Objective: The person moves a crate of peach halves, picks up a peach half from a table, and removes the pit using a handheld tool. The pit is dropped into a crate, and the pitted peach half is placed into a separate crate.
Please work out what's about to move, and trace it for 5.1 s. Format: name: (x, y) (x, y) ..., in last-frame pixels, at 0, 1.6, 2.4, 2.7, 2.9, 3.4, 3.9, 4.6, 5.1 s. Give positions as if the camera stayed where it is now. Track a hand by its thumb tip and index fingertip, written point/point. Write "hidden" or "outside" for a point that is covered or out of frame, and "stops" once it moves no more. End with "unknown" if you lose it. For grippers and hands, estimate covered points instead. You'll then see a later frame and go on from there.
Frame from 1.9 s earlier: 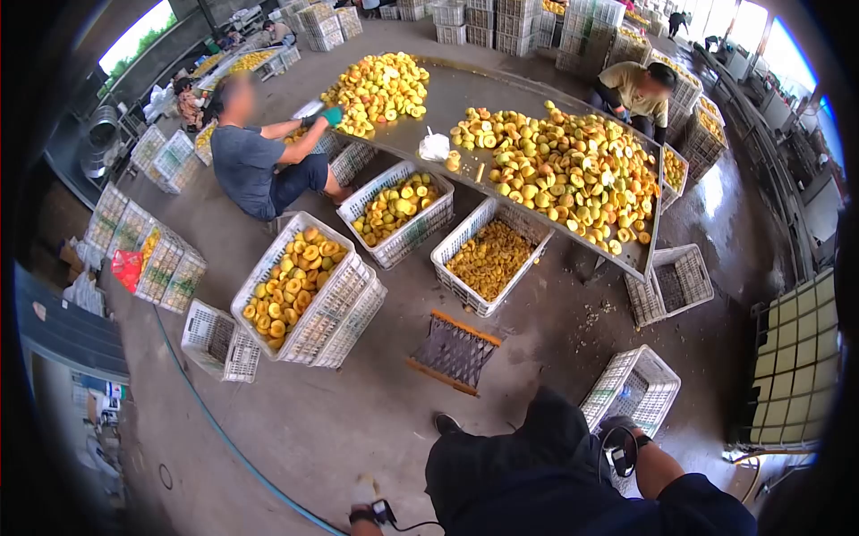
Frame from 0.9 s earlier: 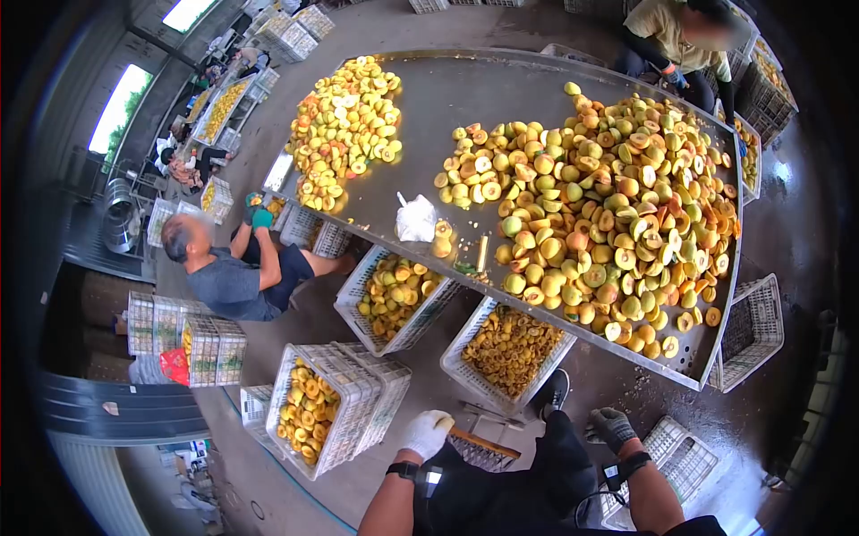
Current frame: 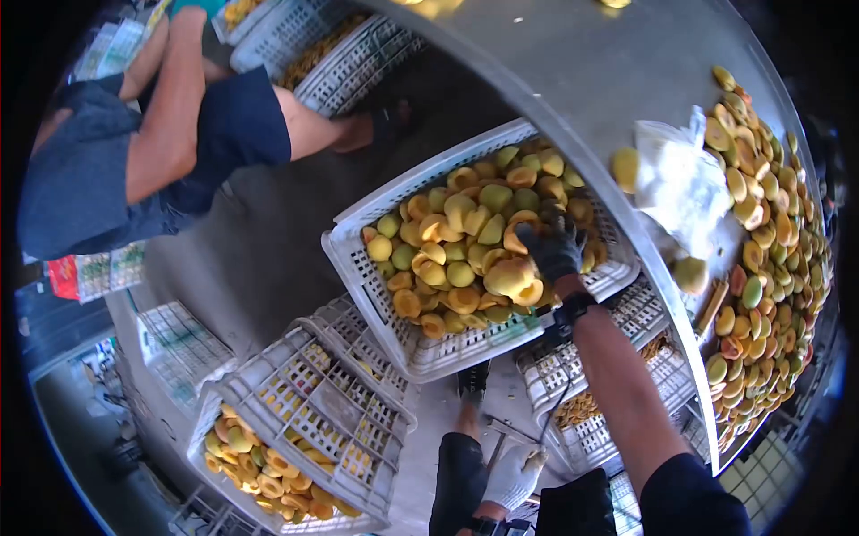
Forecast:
white plastic crate of peach halves: (476, 248) (476, 248) (476, 248) (484, 254) (487, 259) (488, 277) (484, 269) (483, 271) (497, 286)
left hand: (545, 457)/(541, 451) (516, 426)/(521, 423) (430, 366)/(416, 351) (437, 180)/(422, 154) (437, 182)/(425, 172) (432, 209)/(416, 190) (419, 179)/(406, 175) (432, 250)/(422, 244) (594, 436)/(591, 424)
right hand: (514, 235)/(546, 206) (433, 234)/(481, 198) (528, 313)/(547, 297) (551, 297)/(555, 312) (548, 310)/(554, 315) (545, 338)/(549, 346) (551, 318)/(545, 319) (544, 312)/(539, 319) (616, 453)/(606, 451)

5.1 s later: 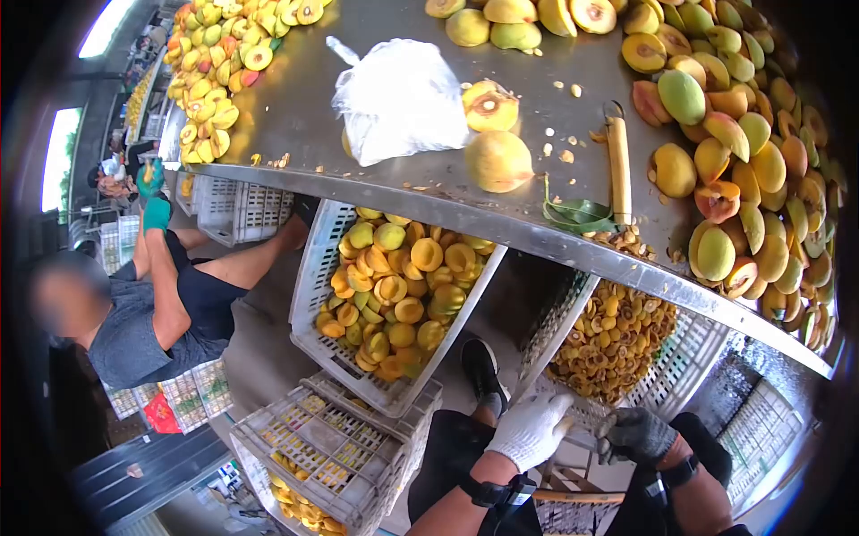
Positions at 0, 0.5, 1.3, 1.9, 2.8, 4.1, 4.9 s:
wooden-handled pitting tool: (619, 167) (619, 167) (619, 146) (812, 400) (772, 417) (743, 433) (711, 421)
yellow peach half: hidden hidden hidden hidden (749, 452) (674, 433) (692, 426)
left hand: (568, 419)/(563, 403) (628, 407)/(626, 382) (607, 442)/(604, 417) (681, 448)/(685, 418) (726, 469)/(788, 416) (648, 432)/(703, 396) (687, 422)/(715, 384)
right hand: (609, 436)/(599, 434) (648, 451)/(635, 435) (605, 178)/(629, 161) (801, 426)/(798, 416) (790, 423)/(777, 410) (749, 460)/(753, 416) (697, 455)/(722, 425)

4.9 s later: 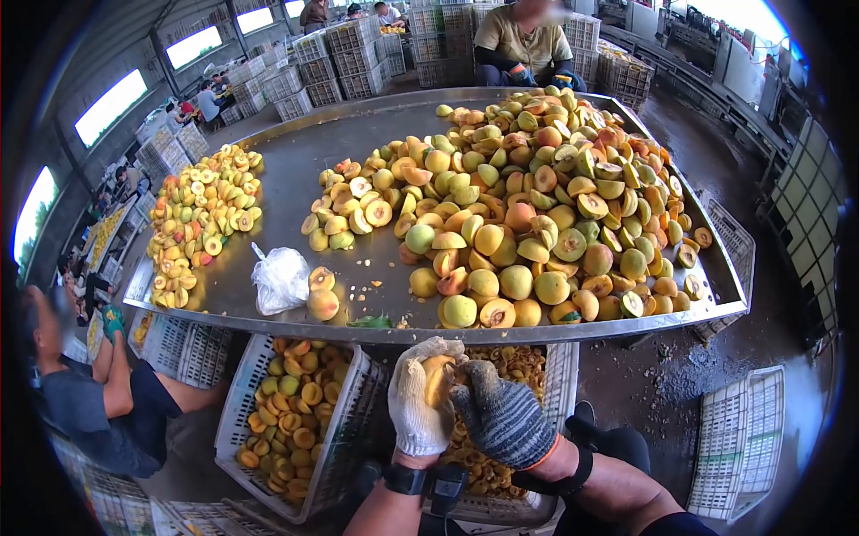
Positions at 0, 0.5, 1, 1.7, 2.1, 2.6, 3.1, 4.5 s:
yellow peach half: (436, 379) (429, 379) (446, 375) (459, 371) (471, 361) (474, 362) (479, 373) hidden
left hand: (405, 361)/(435, 348) (401, 363)/(425, 352) (440, 353)/(459, 351) (439, 348)/(467, 349) (470, 366)/(468, 335) (479, 365)/(473, 338) (486, 371)/(480, 343) (422, 405)/(426, 386)
right hand: (456, 396)/(465, 370) (437, 405)/(450, 373) (460, 415)/(455, 384) (470, 406)/(477, 384) (475, 389)/(473, 374) (481, 378)/(481, 377) (485, 397)/(491, 386) (543, 393)/(552, 380)

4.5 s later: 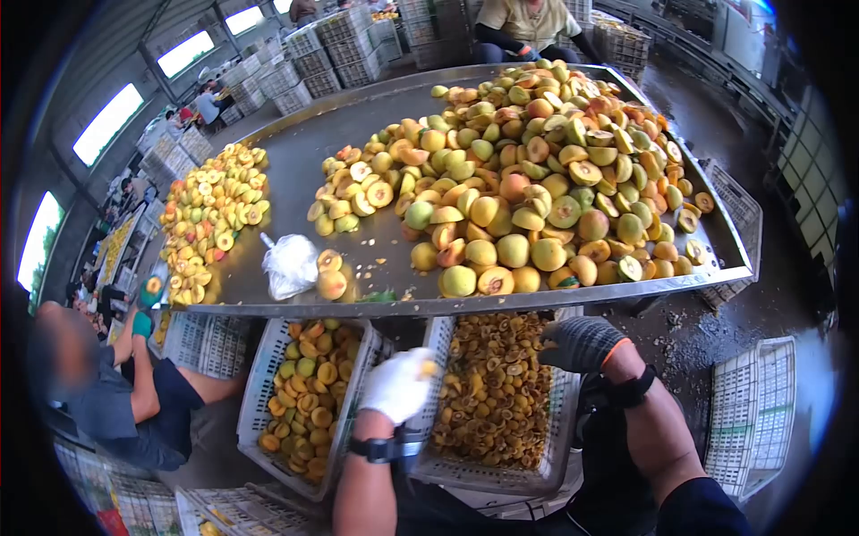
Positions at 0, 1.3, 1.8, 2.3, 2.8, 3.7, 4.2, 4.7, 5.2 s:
wooden-handled pitting tool: hidden (527, 318) (474, 334) (458, 332) hidden hidden hidden hidden hidden
yellow peach half: hidden (469, 325) (443, 324) (439, 325) (441, 328) (482, 328) (491, 336) (490, 335) (500, 339)
left hand: (425, 373)/(429, 354) (444, 317)/(465, 306) (413, 317)/(435, 296) (425, 331)/(428, 298) (426, 331)/(429, 302) (478, 349)/(476, 306) (489, 357)/(491, 317) (483, 352)/(489, 313) (492, 352)/(500, 320)
right hand: (542, 357)/(552, 345) (530, 316)/(516, 315) (472, 351)/(477, 323) (453, 356)/(462, 327) (456, 366)/(459, 346) (487, 345)/(501, 343) (499, 367)/(506, 351) (503, 356)/(514, 351) (519, 366)/(515, 357)

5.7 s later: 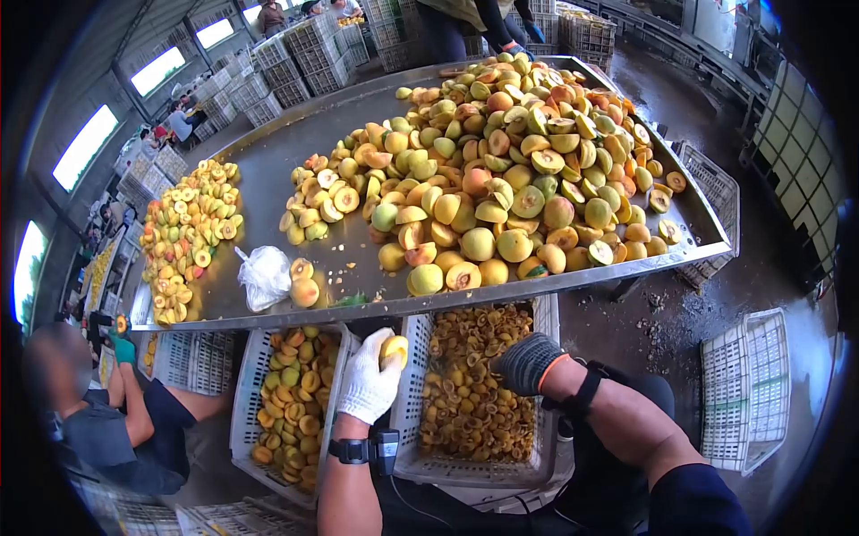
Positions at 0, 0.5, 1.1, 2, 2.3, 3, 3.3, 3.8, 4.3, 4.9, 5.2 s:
wooden-handled pitting tool: hidden hidden (505, 315) (469, 309) (469, 317) (431, 333) hidden hidden hidden hidden hidden
greenish peach half with pale flesh: (425, 280) (425, 280) (398, 277) (418, 320) (419, 321) (407, 329) (405, 331) (401, 336) (404, 334) (407, 338) (411, 340)
left hand: (391, 354)/(382, 328) (397, 287)/(387, 268) (370, 257)/(409, 255) (428, 335)/(414, 287) (432, 344)/(413, 290) (365, 320)/(402, 299) (361, 321)/(401, 304) (364, 326)/(396, 316) (378, 328)/(406, 316) stops
right hand: (500, 387)/(494, 366) (504, 368)/(503, 364) (506, 334)/(504, 320) (461, 311)/(459, 304) (460, 319)/(456, 309) (426, 349)/(433, 322) (416, 352)/(428, 323) (404, 360)/(416, 342) (412, 360)/(417, 348) (414, 361)/(426, 348) (420, 375)/(424, 354)

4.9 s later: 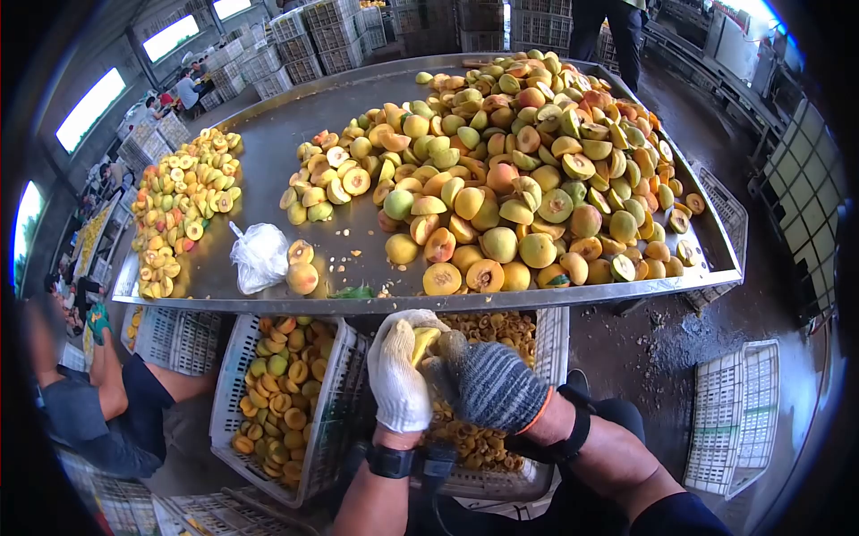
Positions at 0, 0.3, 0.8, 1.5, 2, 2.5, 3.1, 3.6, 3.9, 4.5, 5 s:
wooden-handled pitting tool: hidden hidden hidden hidden hidden hidden (495, 374) (508, 318) (493, 330) (460, 350) (439, 346)
greenish peach half with pale flesh: (423, 344) (428, 347) (441, 346) (454, 343) (457, 330) (455, 335) (446, 331) (467, 331) (465, 357) (427, 334) (424, 335)
left hand: (395, 323)/(424, 318) (392, 329)/(425, 321) (421, 324)/(446, 328) (432, 324)/(457, 323) (453, 324)/(462, 321) (460, 333)/(459, 315) (417, 323)/(437, 292) (398, 335)/(435, 320) (442, 328)/(472, 329) (381, 319)/(423, 301) (377, 321)/(422, 305)
right hand: (433, 373)/(445, 359) (437, 388)/(443, 365) (446, 381)/(461, 363) (459, 366)/(473, 359) (469, 360)/(481, 341) (480, 353)/(492, 344) (460, 352)/(459, 352) (476, 330)/(472, 321) (477, 361)/(472, 328) (453, 370)/(467, 349) (429, 363)/(451, 333)

